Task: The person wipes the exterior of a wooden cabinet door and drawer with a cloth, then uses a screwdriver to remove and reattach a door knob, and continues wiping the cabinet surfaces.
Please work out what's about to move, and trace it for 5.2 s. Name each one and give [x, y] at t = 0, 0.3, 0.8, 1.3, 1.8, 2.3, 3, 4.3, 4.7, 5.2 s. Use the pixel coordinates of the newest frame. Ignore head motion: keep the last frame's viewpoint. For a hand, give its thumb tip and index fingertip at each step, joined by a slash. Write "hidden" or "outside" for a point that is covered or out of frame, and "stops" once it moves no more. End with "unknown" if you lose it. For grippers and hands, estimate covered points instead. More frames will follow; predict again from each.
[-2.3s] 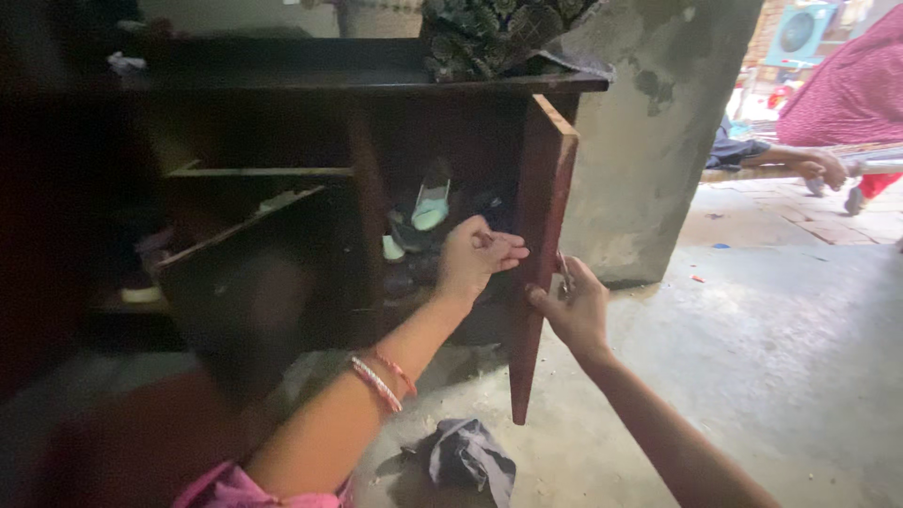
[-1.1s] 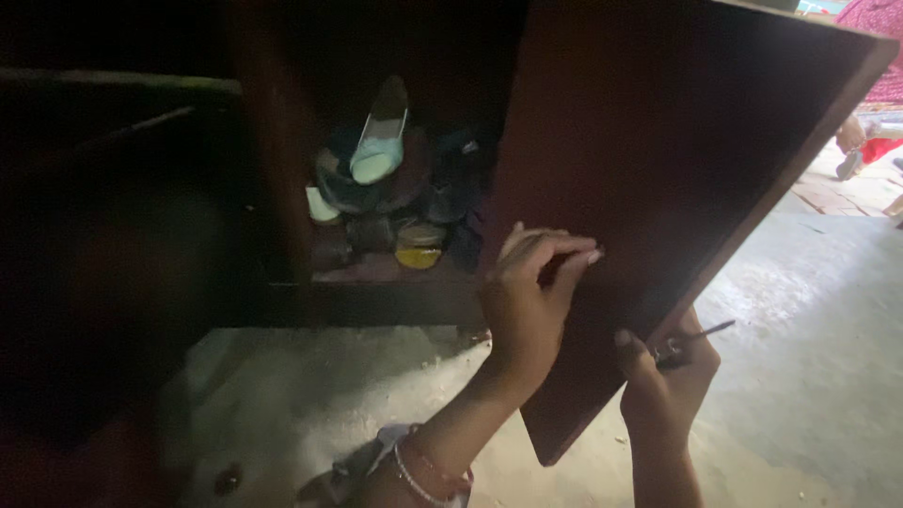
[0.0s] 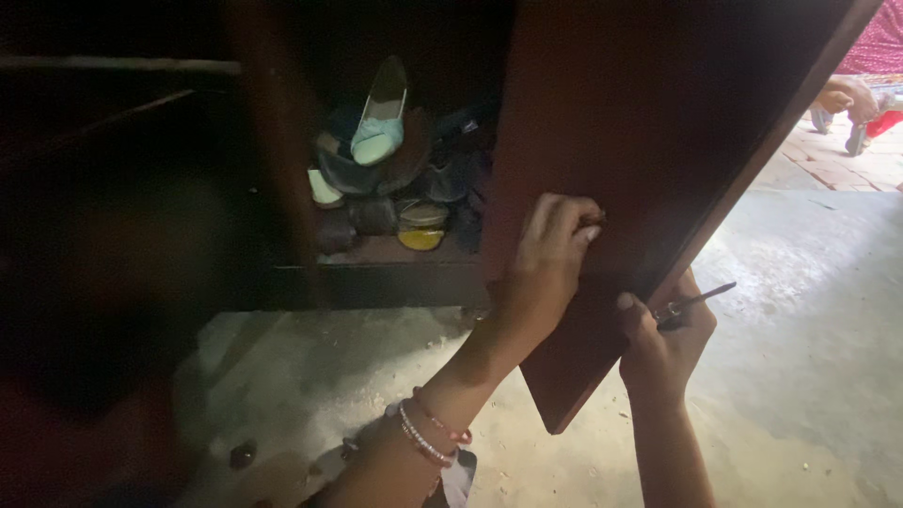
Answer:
dark red wooden cabinet door: [649, 169] [642, 175] [640, 181] [643, 182] [644, 181] [633, 193] [474, 179] [421, 172] [426, 154] [438, 152]
round brown door knob: hidden hidden hidden hidden hidden hidden hidden [374, 465] [477, 257] [470, 187]
thin metal screwdriver: [680, 306] [677, 306] [691, 316] [689, 322] [688, 323] [671, 343] [510, 400] [471, 467] stops
small metal screw: [601, 219] [587, 207] [582, 214] [611, 222] [610, 226] [593, 230] [455, 202] [431, 207] stops
left hand: [601, 225]/[591, 207] [602, 215]/[586, 203] [602, 222]/[588, 211] [608, 223]/[595, 210] [608, 223]/[599, 216] [593, 226]/[583, 217] [452, 228]/[447, 213] [345, 310]/[334, 270] [389, 220]/[366, 179] [385, 236]/[375, 192]
right hand: [627, 292]/[637, 255] [625, 293]/[633, 256] [635, 297]/[649, 259] [632, 304]/[644, 265] [631, 304]/[643, 269] [612, 318]/[625, 281] [509, 367]/[483, 327] [375, 461]/[366, 445] [475, 289]/[490, 247] [462, 215]/[485, 163]

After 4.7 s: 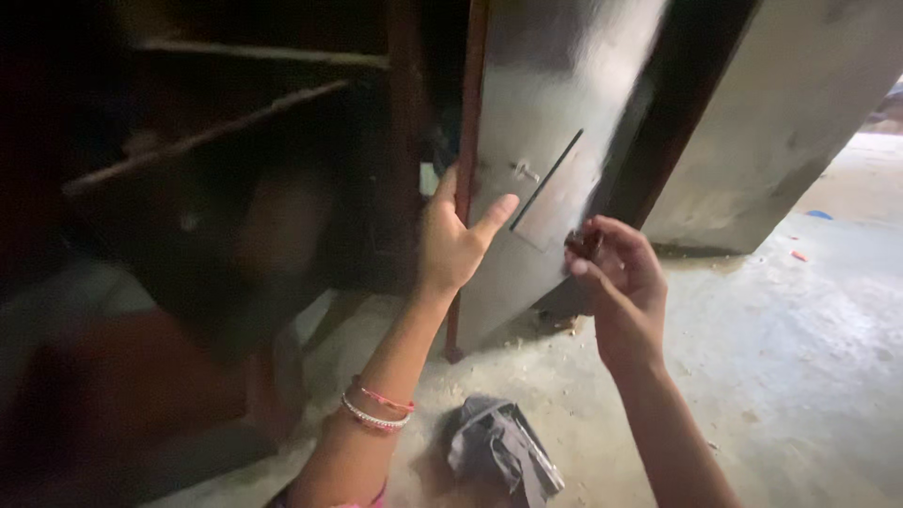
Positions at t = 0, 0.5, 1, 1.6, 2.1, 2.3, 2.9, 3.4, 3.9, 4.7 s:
dark red wooden cabinet door: [543, 148] [553, 147] [573, 154] [565, 163] [561, 161] [563, 164] [563, 168] [559, 161] [554, 158] [551, 161]
round brown door knob: [583, 243] [588, 178] [611, 216] [590, 212] [579, 203] [572, 210] [574, 213] [567, 207] [566, 207] [556, 206]
left hand: [510, 204]/[486, 168] [503, 218]/[491, 181] [543, 234]/[526, 195] [529, 231]/[512, 185] [521, 230]/[511, 186] [521, 232]/[507, 182] [520, 232]/[510, 183] [516, 226]/[507, 178] [511, 224]/[497, 174] [506, 222]/[496, 173]
right hand: [580, 271]/[596, 235] [579, 202]/[603, 157] [599, 241]/[635, 202] [579, 234]/[609, 195] [573, 209]/[594, 194] [586, 194]/[579, 212] [585, 220]/[585, 199] [597, 201]/[588, 194] [588, 196]/[592, 175] [585, 196]/[578, 191]

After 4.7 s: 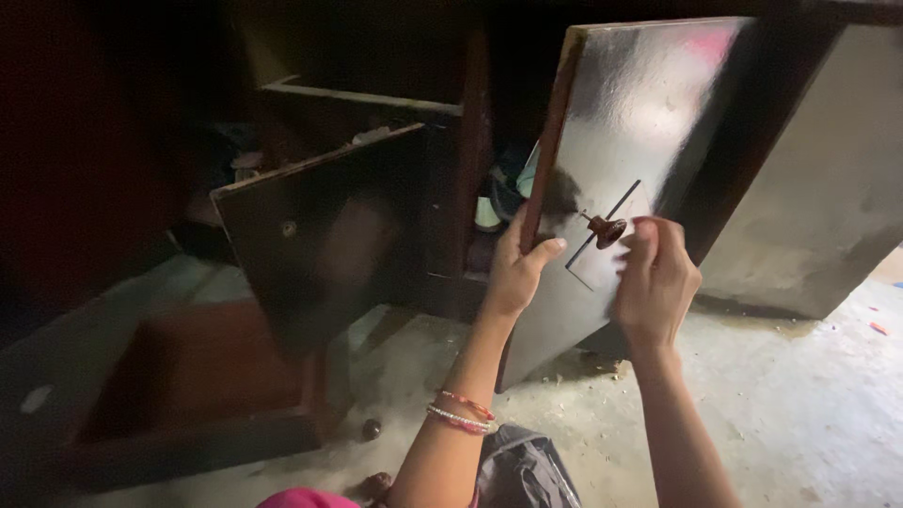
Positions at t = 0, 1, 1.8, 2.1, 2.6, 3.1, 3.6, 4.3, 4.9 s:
right hand: [633, 223]/[628, 220] [615, 236]/[624, 224] [619, 231]/[623, 220] [630, 229]/[629, 211] [613, 235]/[621, 219] [615, 228]/[621, 218] [629, 225]/[620, 216] [623, 238]/[639, 217] [628, 213]/[610, 226]

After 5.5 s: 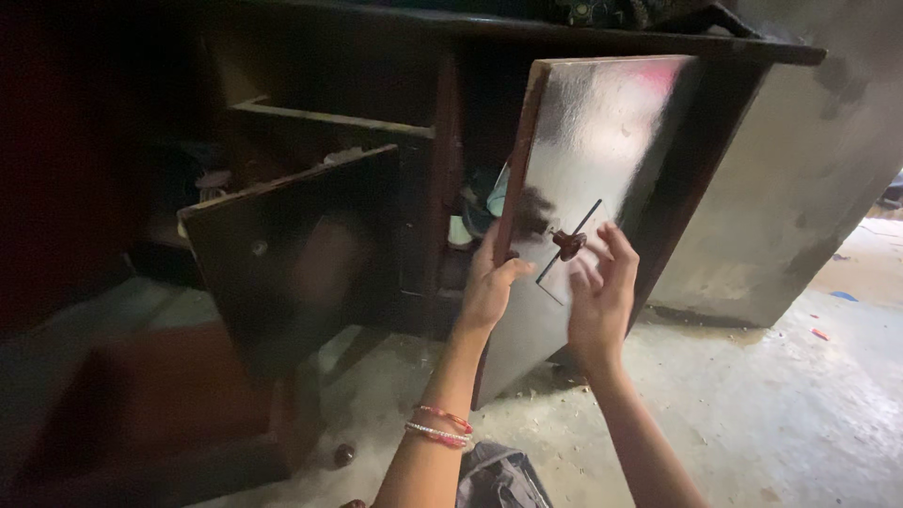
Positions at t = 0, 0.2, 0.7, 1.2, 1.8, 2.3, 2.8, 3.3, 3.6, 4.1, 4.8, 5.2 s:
dark red wooden cabinet door: [571, 213] [576, 217] [586, 227] [589, 220] [592, 205] [606, 218] [604, 227] [603, 233] [596, 238] [594, 234] [614, 242] [700, 245]
round brown door knob: [569, 244] [574, 246] [591, 256] [594, 255] [600, 245] [614, 256] [612, 257] [608, 264] [609, 271] [608, 260] [636, 262] hidden
left hand: [529, 264]/[527, 219] [535, 270]/[528, 222] [558, 283]/[542, 229] [559, 283]/[547, 233] [570, 278]/[558, 230] [581, 291]/[566, 241] [582, 299]/[564, 248] [575, 305]/[562, 244] [573, 311]/[562, 248] [565, 306]/[548, 242] [601, 317]/[584, 246] [569, 464]/[571, 441]
right hand: [582, 253]/[592, 233] [590, 246]/[582, 243] [626, 253]/[606, 251] [608, 305]/[611, 251] [623, 252]/[620, 230] [621, 259]/[626, 235] [625, 258]/[620, 250] [634, 249]/[615, 254] [620, 286]/[632, 266] [614, 264]/[614, 255] [636, 266]/[650, 241] [695, 323]/[732, 274]

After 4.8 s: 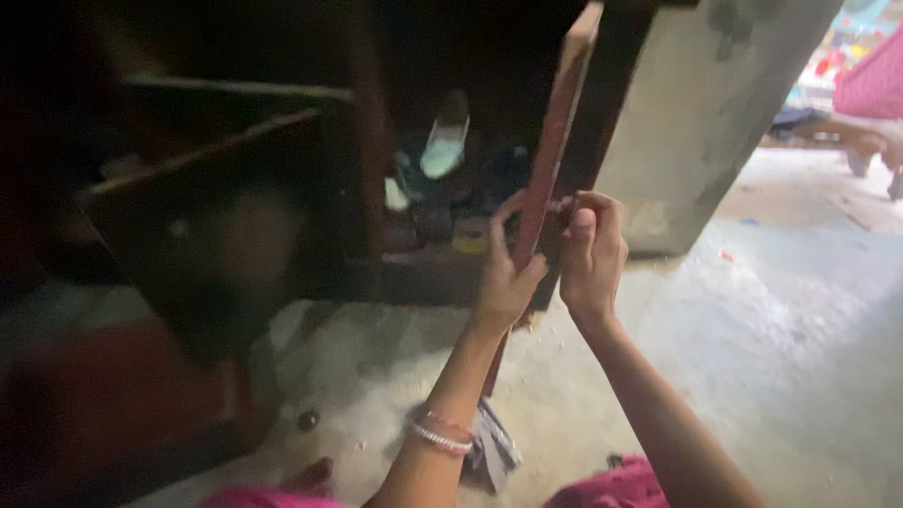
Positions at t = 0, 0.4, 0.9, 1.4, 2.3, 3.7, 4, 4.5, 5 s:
dark red wooden cabinet door: [547, 190] [624, 186] [662, 177] [672, 178] [673, 184] stops
thin metal screwdriver: [502, 435] [502, 435] [487, 408] [560, 340] [634, 218] [622, 222] stops
grey cloth: [477, 449] [477, 449] [477, 449] [551, 381] [584, 338] stops
left hand: [541, 263]/[521, 197] [528, 402]/[529, 381] [513, 426]/[492, 420] [568, 333]/[555, 322] [633, 223]/[632, 212] [640, 205]/[626, 226] [637, 220]/[641, 211] [629, 215]/[619, 230] [636, 221]/[623, 221]
right hand: [568, 210]/[581, 186] [623, 258]/[653, 210] [676, 269]/[681, 234] [696, 262]/[700, 225] [692, 266]/[699, 228] [691, 273]/[706, 224] [690, 272]/[709, 219] [678, 273]/[701, 218] [679, 271]/[705, 215]

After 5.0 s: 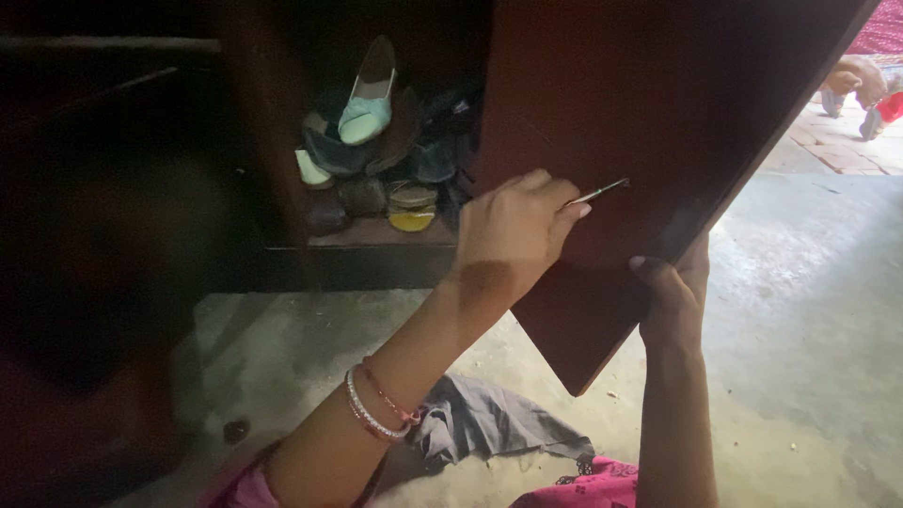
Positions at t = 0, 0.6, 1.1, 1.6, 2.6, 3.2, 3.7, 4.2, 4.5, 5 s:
dark red wooden cabinet door: [625, 151] [624, 153] [626, 149] [616, 150] [620, 151] [617, 149] [619, 146] [607, 145] [617, 147] [617, 146]
thin metal screwdriver: [564, 206] [559, 205] [559, 205] [553, 199] [558, 205] [549, 204] [552, 203] [540, 194] [526, 200] [539, 197]
small metal screw: [625, 182] [618, 183] [617, 186] [611, 181] [615, 182] [606, 181] [608, 182] hidden hidden hidden
left hand: [582, 206]/[567, 205] [565, 211]/[568, 195] [572, 200]/[567, 209] [569, 195]/[569, 188] [559, 211]/[573, 184] [560, 207]/[566, 187] [587, 203]/[574, 189] [588, 186]/[562, 203] [583, 191]/[573, 188] [594, 179]/[574, 173]
right hand: [639, 269]/[673, 192] [633, 275]/[675, 192] [629, 278]/[670, 190] [624, 275]/[665, 188] [627, 274]/[667, 191] [616, 275]/[664, 189] [621, 271]/[665, 189] [605, 276]/[668, 182] stops

